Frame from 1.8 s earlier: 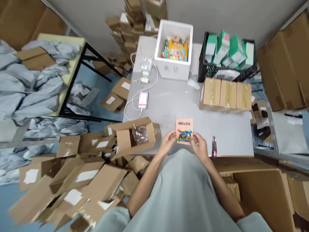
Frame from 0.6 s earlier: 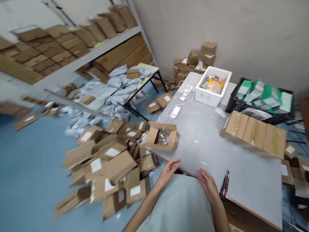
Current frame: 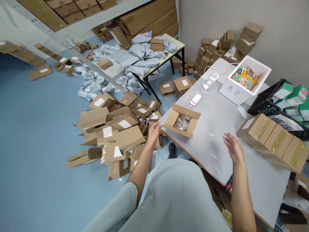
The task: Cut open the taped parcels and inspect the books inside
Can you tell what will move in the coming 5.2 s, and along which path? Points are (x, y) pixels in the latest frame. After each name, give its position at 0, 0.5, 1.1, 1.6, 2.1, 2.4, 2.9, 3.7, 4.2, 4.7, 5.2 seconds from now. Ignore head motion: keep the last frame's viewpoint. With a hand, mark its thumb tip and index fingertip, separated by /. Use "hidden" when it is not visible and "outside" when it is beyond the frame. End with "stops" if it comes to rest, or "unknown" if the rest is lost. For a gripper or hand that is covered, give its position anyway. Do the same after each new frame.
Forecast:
open cardboard box with plastic wrap: (182, 122) (168, 120) (35, 133) (85, 113) hidden hidden hidden hidden hidden hidden hidden
taped cardboard parcel with white label: (295, 155) (295, 155) (295, 155) (295, 155) (295, 155) (295, 155) (293, 155) (296, 191) (217, 141) (207, 137) (208, 138)
left hand: (160, 122)/(161, 121) (150, 115)/(154, 118) outside (130, 128)/(136, 131) (200, 135)/(198, 135) (241, 155)/(233, 152) (275, 162)/(269, 158) (246, 162)/(240, 159) (208, 127)/(207, 127) (197, 132)/(197, 130) (201, 128)/(199, 129)
right hand: (229, 135)/(227, 134) (178, 123)/(180, 123) (80, 126)/(87, 128) (159, 135)/(161, 136) (226, 163)/(222, 159) (260, 176)/(254, 172) (273, 152)/(283, 157) (278, 195)/(285, 202) (211, 159)/(221, 152) (219, 141)/(225, 140) (219, 141)/(225, 140)

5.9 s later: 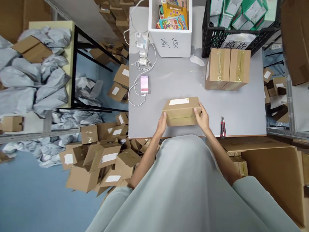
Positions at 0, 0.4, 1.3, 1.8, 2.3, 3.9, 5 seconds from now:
taped cardboard parcel with white label: (182, 112) (186, 120) (187, 115) (187, 120) (186, 119) stops
left hand: (165, 112)/(169, 110) (173, 123)/(173, 120) (167, 114)/(169, 111) (173, 123)/(171, 117) unknown
right hand: (195, 109)/(198, 102) (198, 125)/(200, 118) (204, 115)/(203, 110) (202, 122)/(205, 120) (199, 118)/(199, 115) (206, 112)/(200, 112) unknown

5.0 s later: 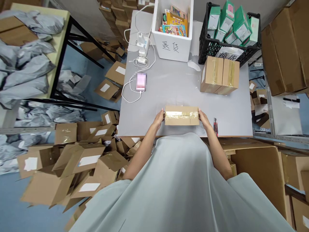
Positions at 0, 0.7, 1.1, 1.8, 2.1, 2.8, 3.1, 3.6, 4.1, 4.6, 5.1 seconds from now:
left hand: (164, 107)/(168, 112) (168, 116)/(166, 111) (168, 117)/(166, 111) (161, 107)/(165, 106) (167, 113)/(166, 109) (162, 107)/(166, 109) (160, 105)/(167, 108) (168, 118)/(166, 114) stops

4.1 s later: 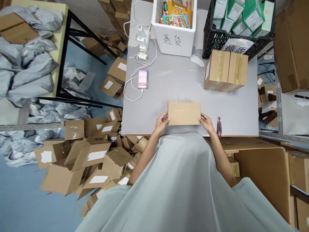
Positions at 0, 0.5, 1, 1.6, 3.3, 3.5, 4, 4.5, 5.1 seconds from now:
taped cardboard parcel with white label: (184, 113) (184, 113) (184, 114) (184, 113) (185, 111) (185, 113) (184, 111) (187, 113) (200, 114)
left hand: (170, 118)/(168, 112) (170, 118)/(169, 112) (170, 118)/(169, 112) (179, 118)/(177, 111) unknown
right hand: (198, 118)/(198, 113) (198, 118)/(198, 113) (198, 118)/(198, 113) (198, 117)/(198, 113) (197, 121)/(201, 116) (196, 123)/(200, 118) (200, 115)/(197, 114) (201, 112)/(202, 110) (209, 115)/(212, 108)

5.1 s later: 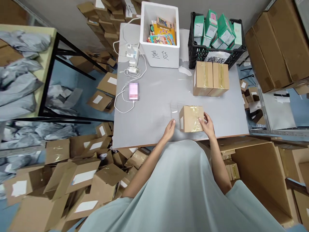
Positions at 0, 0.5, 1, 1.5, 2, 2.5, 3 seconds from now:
taped cardboard parcel with white label: (192, 119) (197, 118) (173, 122) (177, 121) (181, 120) (177, 119) (182, 119)
right hand: (200, 118)/(203, 112) (214, 117)/(213, 114) (187, 119)/(185, 118) (191, 121)/(190, 119) (192, 119)/(193, 115) (181, 123)/(185, 113) (188, 123)/(188, 116)

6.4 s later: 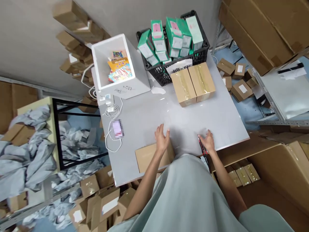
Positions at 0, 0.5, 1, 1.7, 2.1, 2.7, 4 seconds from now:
taped cardboard parcel with white label: (154, 157) (155, 156) (142, 160) (147, 156) (141, 158) (139, 160) (142, 158)
red and black utility knife: (203, 146) (183, 145) (166, 156) (168, 155) (162, 151) (138, 161) (163, 151)
left hand: (168, 129)/(164, 123) (136, 147)/(139, 146) (128, 158)/(133, 151) (138, 165)/(137, 155) (136, 164)/(134, 153) (136, 168)/(139, 153) (137, 166)/(139, 151)
right hand: (199, 135)/(207, 129) (184, 140)/(185, 140) (165, 148)/(169, 144) (168, 150)/(171, 145) (163, 149)/(166, 141) (148, 158)/(141, 154) (168, 152)/(165, 145)

